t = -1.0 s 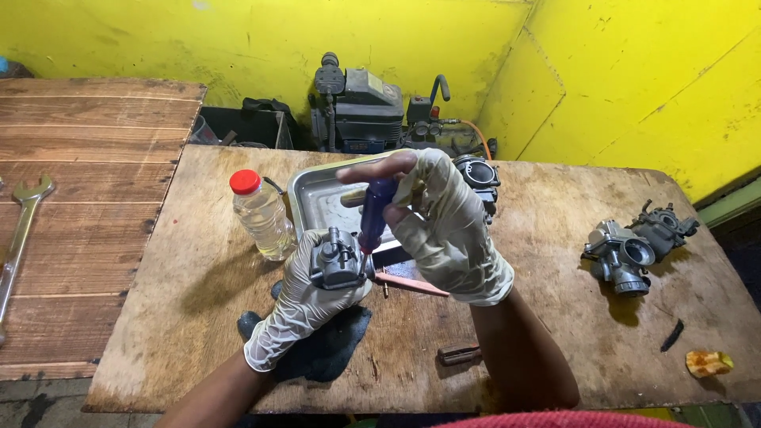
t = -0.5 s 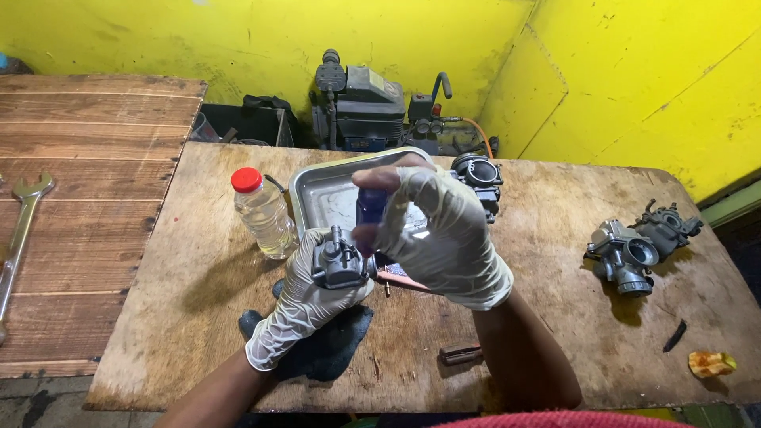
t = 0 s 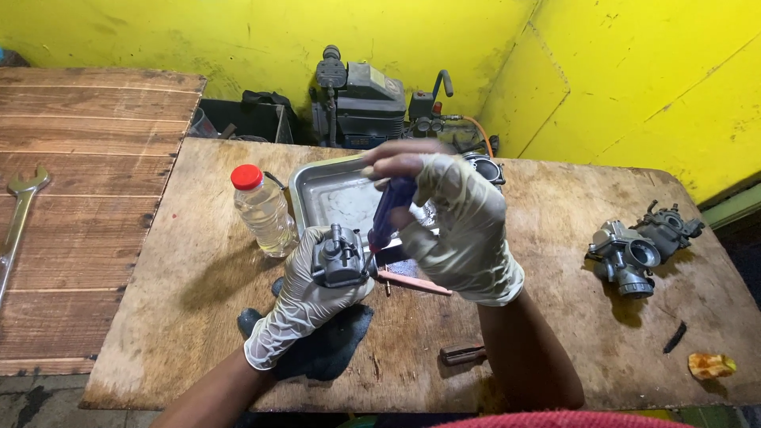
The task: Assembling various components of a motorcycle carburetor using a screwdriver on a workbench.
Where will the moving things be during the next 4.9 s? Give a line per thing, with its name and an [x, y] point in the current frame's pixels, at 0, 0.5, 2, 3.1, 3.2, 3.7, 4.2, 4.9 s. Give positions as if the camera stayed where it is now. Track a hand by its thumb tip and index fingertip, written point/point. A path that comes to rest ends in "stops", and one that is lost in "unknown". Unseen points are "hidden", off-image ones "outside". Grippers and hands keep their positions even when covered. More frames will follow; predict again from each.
blue-handled screwdriver: [385, 221] [379, 220] [376, 221] [390, 266] [389, 266] [382, 259] stops
right hand: [382, 208]/[381, 167] [392, 199]/[376, 166] [371, 218]/[376, 163] [358, 281]/[359, 275] [359, 282]/[361, 273] [356, 282]/[358, 277] [360, 280]/[360, 276] [367, 281]/[363, 273]

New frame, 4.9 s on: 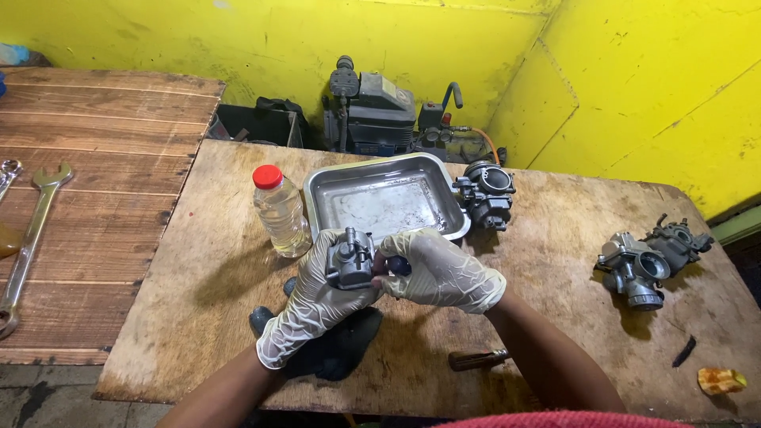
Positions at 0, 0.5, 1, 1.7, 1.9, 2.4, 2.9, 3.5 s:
blue-handled screwdriver: [396, 266] [396, 266] [396, 266] [396, 266] [397, 266] [397, 266] [396, 267] [416, 235]
right hand: [381, 283]/[377, 276] [381, 282]/[377, 276] [378, 285]/[376, 276] [379, 285]/[378, 274] [380, 284]/[377, 270] [379, 283]/[376, 274] [380, 283]/[379, 277] [398, 244]/[391, 242]

